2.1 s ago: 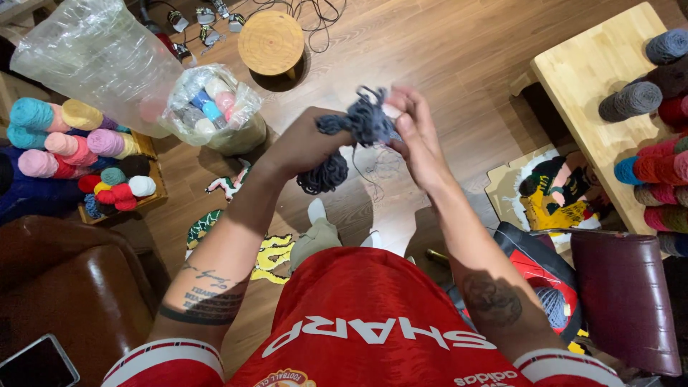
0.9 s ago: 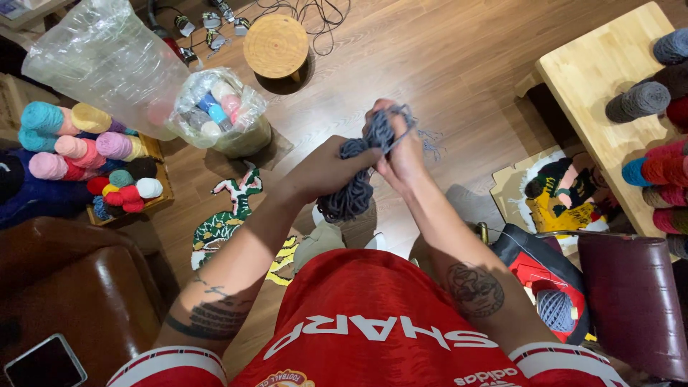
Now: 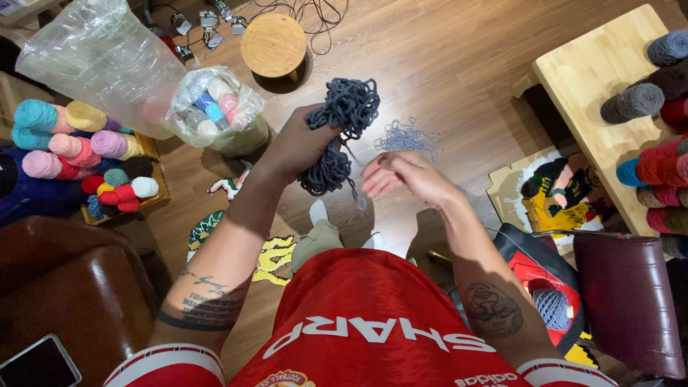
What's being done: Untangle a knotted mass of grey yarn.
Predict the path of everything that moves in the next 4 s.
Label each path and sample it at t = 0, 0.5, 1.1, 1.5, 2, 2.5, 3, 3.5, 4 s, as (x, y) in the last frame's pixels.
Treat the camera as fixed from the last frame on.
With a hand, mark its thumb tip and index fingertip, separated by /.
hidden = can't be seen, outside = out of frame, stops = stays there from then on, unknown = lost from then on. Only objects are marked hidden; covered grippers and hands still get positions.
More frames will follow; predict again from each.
tangled grey yarn: (339, 134) (341, 165) (323, 178) (341, 174) (330, 183) (340, 146) (345, 164) (295, 159) (296, 152)
left hand: (347, 123)/(343, 133) (371, 156)/(375, 143) (343, 176)/(337, 172) (377, 158)/(369, 165) (359, 150)/(361, 157) (355, 131)/(356, 138) (369, 156)/(370, 153) (329, 142)/(332, 115) (310, 154)/(320, 123)
right hand: (381, 162)/(361, 175) (375, 126)/(369, 116) (432, 115)/(426, 108) (358, 187)/(364, 187) (376, 110)/(370, 103) (387, 121)/(361, 125) (357, 135)/(348, 119) (384, 185)/(407, 183) (450, 114)/(438, 113)

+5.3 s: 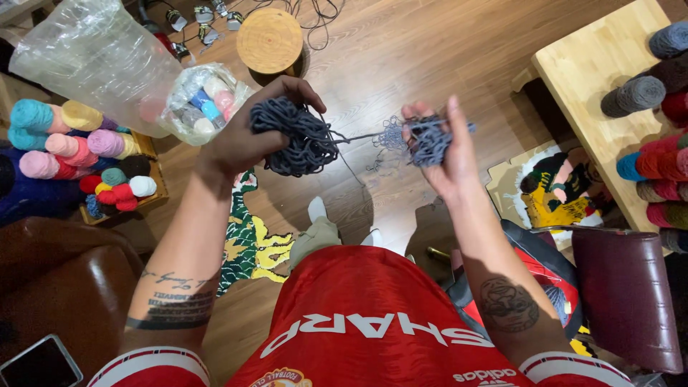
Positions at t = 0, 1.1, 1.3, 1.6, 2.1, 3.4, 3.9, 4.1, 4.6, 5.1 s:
tangled grey yarn: (297, 138) (287, 135) (312, 131) (292, 133) (277, 143) (312, 143) (283, 137) (288, 139) (315, 140) (315, 126)
left hand: (291, 138)/(314, 101) (290, 132)/(301, 105) (316, 129)/(330, 102) (298, 136)/(303, 107) (284, 138)/(282, 127) (318, 154)/(328, 128) (283, 140)/(285, 120) (287, 142)/(290, 125) (323, 129)/(325, 116) (307, 130)/(308, 110)
right hand: (453, 100)/(418, 109) (472, 119)/(480, 103) (361, 166)/(357, 125) (414, 108)/(415, 117) (639, 76)/(642, 76) (366, 157)/(366, 116) (500, 69)/(490, 77) (563, 65)/(553, 68) (368, 150)/(369, 158) (479, 84)/(468, 100)

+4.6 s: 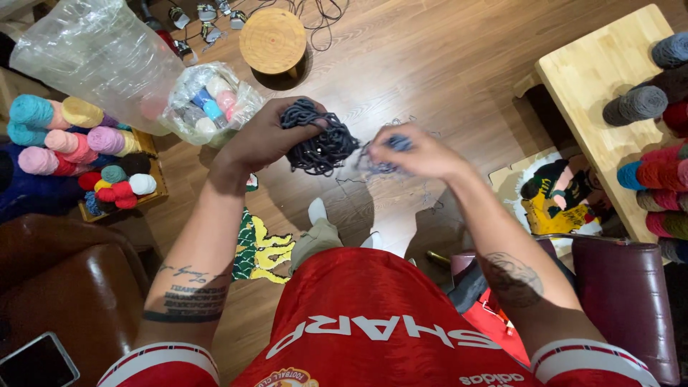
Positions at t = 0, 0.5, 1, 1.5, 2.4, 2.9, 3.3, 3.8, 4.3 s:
tangled grey yarn: (318, 140) (318, 125) (346, 133) (344, 159) (299, 181) (323, 194) (368, 248) (342, 232) (326, 215)
left hand: (327, 128)/(329, 115) (310, 129)/(312, 109) (333, 116)/(334, 107) (333, 124)/(344, 134) (306, 171)/(321, 150) (310, 168)/(309, 163) (367, 238)/(369, 230) (339, 231)/(356, 202) (326, 223)/(338, 202)
right hand: (370, 151)/(372, 159) (483, 88)/(471, 103) (316, 160)/(331, 152) (340, 115)/(330, 137) (370, 136)/(360, 151) (389, 123)/(384, 127) (390, 243)/(410, 248) (399, 184)/(388, 190) (453, 95)/(452, 98)

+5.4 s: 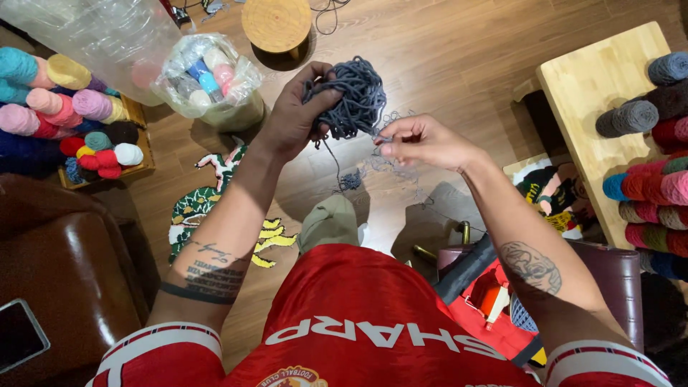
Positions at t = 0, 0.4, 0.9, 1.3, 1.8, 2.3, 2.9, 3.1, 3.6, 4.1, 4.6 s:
tangled grey yarn: (351, 99) (361, 100) (376, 103) (392, 93) (348, 48) (363, 59) (425, 110) (421, 116) (408, 137) (381, 150) (384, 139)
left hand: (340, 91)/(331, 83) (349, 96)/(348, 69) (376, 94)/(383, 72) (382, 100)/(384, 91) (339, 46)/(345, 50) (353, 57)/(364, 69) (370, 119)/(379, 82) (388, 135)/(394, 106) (384, 131)/(383, 130) (385, 138)/(385, 147) (363, 113)/(375, 115)
right hand: (385, 153)/(378, 148) (437, 115)/(435, 123) (388, 120)/(394, 124) (413, 83)/(404, 90) (431, 106)/(427, 95) (419, 118)/(413, 90) (435, 112)/(433, 96) (433, 121)/(431, 100) (438, 151)/(429, 82) (403, 150)/(401, 142) (423, 181)/(418, 174)

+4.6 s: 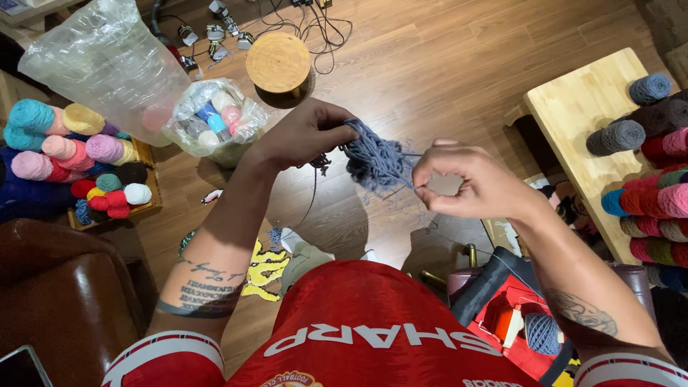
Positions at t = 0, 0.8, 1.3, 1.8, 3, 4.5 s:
tangled grey yarn: (376, 158) (381, 140) (349, 112) (314, 109) (303, 100) (267, 51)
left hand: (356, 136)/(367, 137) (367, 120)/(382, 116) (347, 125)/(349, 118) (309, 108)/(306, 116) (289, 85)/(295, 92) (227, 20)/(232, 15)
right hand: (415, 195)/(410, 190) (391, 164)/(387, 148) (407, 148)/(417, 95) (496, 119)/(487, 122) (402, 103)/(393, 107) (315, 145)/(311, 139)

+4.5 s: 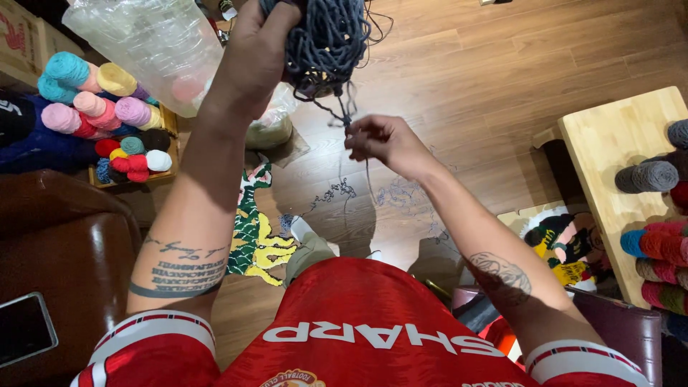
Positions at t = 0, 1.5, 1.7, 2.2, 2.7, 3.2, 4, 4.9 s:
tangled grey yarn: (325, 41) (330, 62) (354, 73) (359, 96) (302, 67) (299, 71) (316, 22) (328, 72)
left hand: (297, 5)/(301, 1) (343, 62)/(321, 57) (343, 86)/(349, 72) (359, 141)/(368, 47) (313, 74)/(277, 81) (310, 60)/(284, 41) (311, 52)/(327, 1) (331, 40)/(334, 26)
right hand: (352, 141)/(349, 134) (334, 108)/(351, 59) (366, 107)/(358, 103) (369, 94)/(397, 104) (376, 127)/(369, 111) (358, 124)/(360, 116) (376, 110)/(379, 114) (361, 141)/(371, 127)

